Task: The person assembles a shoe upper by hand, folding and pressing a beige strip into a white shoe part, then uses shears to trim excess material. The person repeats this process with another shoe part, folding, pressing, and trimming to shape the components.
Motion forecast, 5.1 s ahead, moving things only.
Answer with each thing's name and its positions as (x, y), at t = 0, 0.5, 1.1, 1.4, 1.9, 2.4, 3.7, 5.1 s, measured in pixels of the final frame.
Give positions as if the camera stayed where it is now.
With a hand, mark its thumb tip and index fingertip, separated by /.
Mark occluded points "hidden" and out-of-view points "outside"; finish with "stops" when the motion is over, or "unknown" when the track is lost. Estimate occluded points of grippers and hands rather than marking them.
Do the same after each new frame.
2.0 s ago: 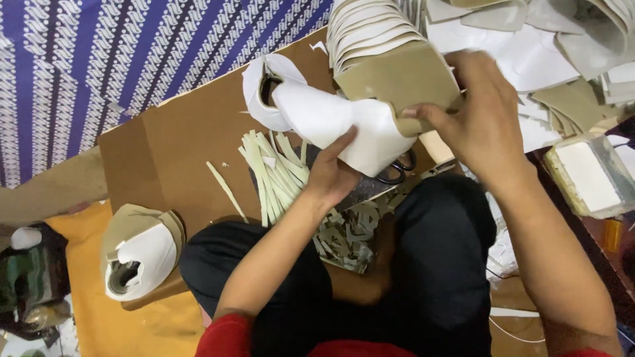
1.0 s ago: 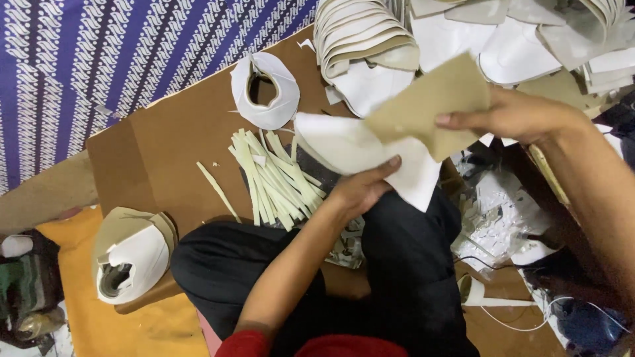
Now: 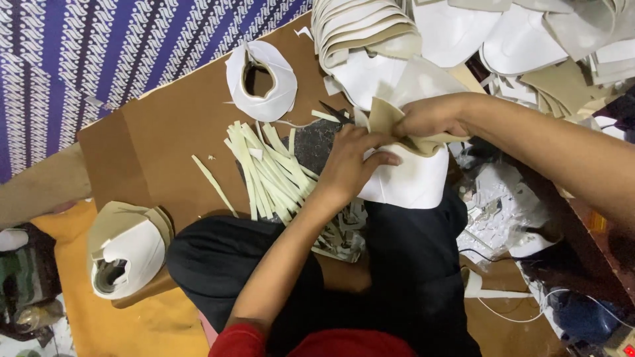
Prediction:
left hand: (397, 159)/(397, 143) (389, 155)/(377, 143) (395, 164)/(394, 152) (405, 163)/(408, 151) (397, 151)/(391, 148) (405, 157)/(406, 147) (403, 164)/(407, 146) (397, 165)/(395, 161)
right hand: (389, 136)/(396, 138) (388, 123)/(398, 133) (396, 149)/(413, 155) (396, 143)/(408, 148) (406, 133)/(414, 135) (402, 134)/(415, 145) (398, 151)/(401, 158) (397, 154)/(409, 159)

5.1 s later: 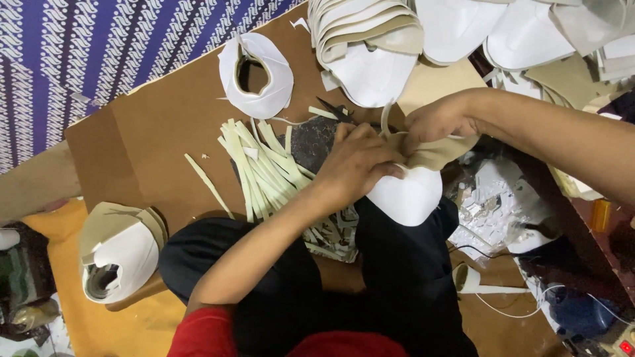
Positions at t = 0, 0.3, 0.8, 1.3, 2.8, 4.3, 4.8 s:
white shoe upper with beige lining: (415, 167) (409, 166) (412, 170) (420, 173) (400, 155) (413, 161) (412, 167)
left hand: (401, 167)/(399, 163) (380, 160)/(376, 165) (383, 168)/(376, 169) (404, 185)/(401, 171) (369, 153)/(363, 154) (386, 167)/(378, 158) (393, 172)/(393, 153)
right hand: (399, 154)/(412, 158) (411, 164)/(409, 165) (388, 160)/(390, 150) (392, 154)/(399, 158) (375, 166)/(366, 137) (393, 136)/(410, 132) (375, 136)/(383, 140)

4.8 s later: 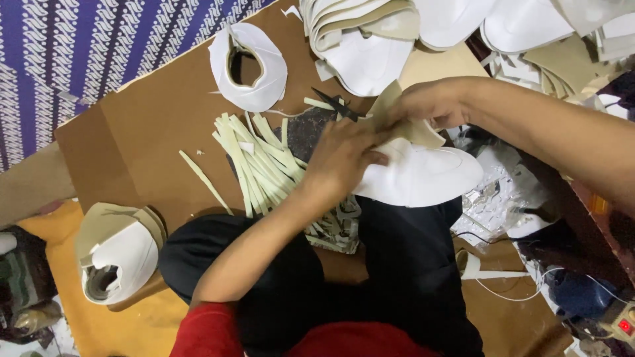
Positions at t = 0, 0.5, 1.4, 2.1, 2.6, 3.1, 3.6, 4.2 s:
white shoe upper with beige lining: (412, 154) (404, 140) (335, 59) (294, 47) (372, 73) (373, 84) (383, 94) (372, 91)
left hand: (394, 159)/(393, 140) (360, 133)/(354, 135) (273, 66)/(293, 69) (253, 63)/(262, 55) (305, 100)/(316, 98) (307, 109)/(308, 118) (312, 104)/(316, 114) (321, 96)/(317, 103)
right hand: (374, 123)/(382, 127) (385, 105)/(392, 91) (333, 88)/(343, 94) (340, 83)/(327, 75) (357, 72)/(326, 69) (337, 69)/(308, 61) (334, 78)/(309, 69) (346, 89)/(325, 73)

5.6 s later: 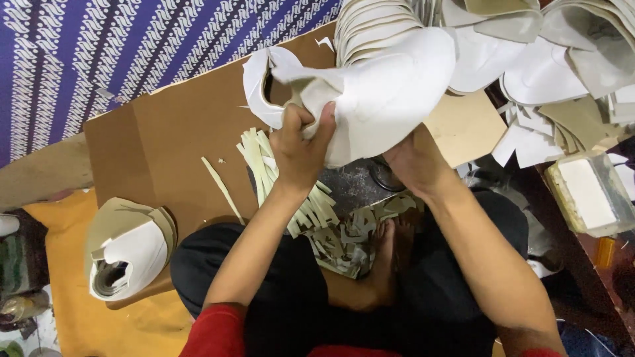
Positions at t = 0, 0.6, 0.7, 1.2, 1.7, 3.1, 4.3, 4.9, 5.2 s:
white shoe upper with beige lining: (372, 99) (376, 93) (374, 100) (369, 99) (360, 106) (344, 135) (373, 135) (369, 115) (364, 129)
left hand: (331, 108)/(308, 130) (366, 121)/(352, 132) (363, 120)/(347, 134) (373, 130)/(335, 136) (374, 128)/(352, 137) (327, 110)/(323, 125) (347, 143)/(338, 147) (279, 78)/(341, 72) (326, 99)/(341, 97)
right hand: (371, 109)/(378, 83) (364, 103)/(365, 84) (354, 115)/(362, 93) (383, 102)/(373, 106) (377, 101)/(372, 103) (423, 91)/(340, 99) (413, 82)/(388, 91) (414, 85)/(387, 65) (422, 76)/(383, 69)

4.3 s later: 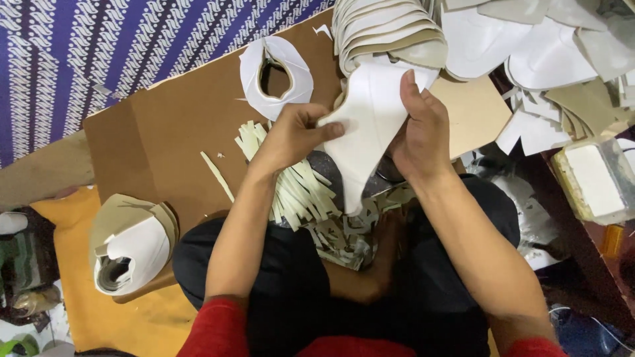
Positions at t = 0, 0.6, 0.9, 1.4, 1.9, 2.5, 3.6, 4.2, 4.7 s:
white shoe upper with beige lining: (369, 124) (363, 104) (359, 118) (338, 122) (339, 108) (361, 83) (319, 106) (269, 109) (293, 118)
black metal shears: (388, 171) (388, 171) (388, 171) (388, 171) (388, 171) (388, 171) (388, 171) (365, 136) (380, 157)
left hand: (343, 134)/(334, 137) (269, 67)/(334, 59) (319, 88)/(336, 86) (280, 85)/(315, 79) (297, 103)/(315, 87) (272, 80)/(323, 105) (289, 111)/(309, 111) (277, 116)/(294, 109) (287, 123)/(291, 119)
right hand: (408, 68)/(383, 78) (408, 71)/(382, 51) (416, 61)/(378, 55) (389, 82)/(351, 82) (389, 102)/(356, 93) (348, 134)/(303, 136) (332, 139)/(331, 133) (363, 158)/(376, 145) (375, 168)/(391, 165)

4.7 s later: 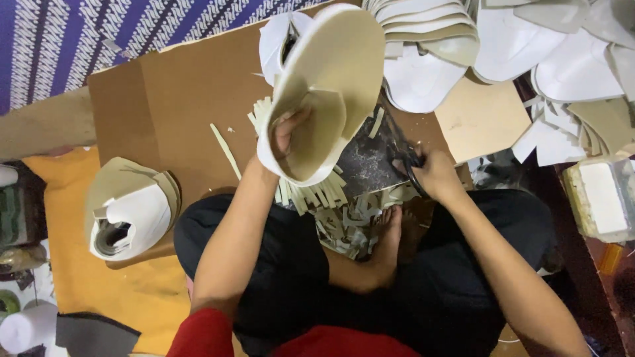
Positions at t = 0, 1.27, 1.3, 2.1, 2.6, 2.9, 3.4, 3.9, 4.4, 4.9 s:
white shoe upper with beige lining: (319, 99) (348, 116) (348, 116) (347, 127) (359, 141) (367, 143) (369, 146) (362, 148) (297, 76) (275, 78)
black metal shears: (402, 151) (399, 157) (400, 155) (405, 172) (406, 189) (402, 200) (403, 204) (391, 197) (415, 135) (392, 153)
left hand: (313, 104)/(316, 100) (327, 130)/(329, 115) (327, 130)/(329, 115) (321, 134)/(321, 115) (335, 133)/(332, 107) (341, 128)/(351, 123) (332, 133)/(336, 134) (346, 129)/(349, 124) (293, 84)/(296, 76) (283, 73)/(293, 67)
right hand: (391, 162)/(407, 161) (389, 182)/(420, 169) (389, 182)/(420, 170) (406, 191)/(426, 165) (407, 204)/(418, 167) (395, 207)/(409, 173) (401, 213)/(413, 173) (379, 195)/(398, 189) (409, 153)/(433, 147) (394, 173)/(416, 157)

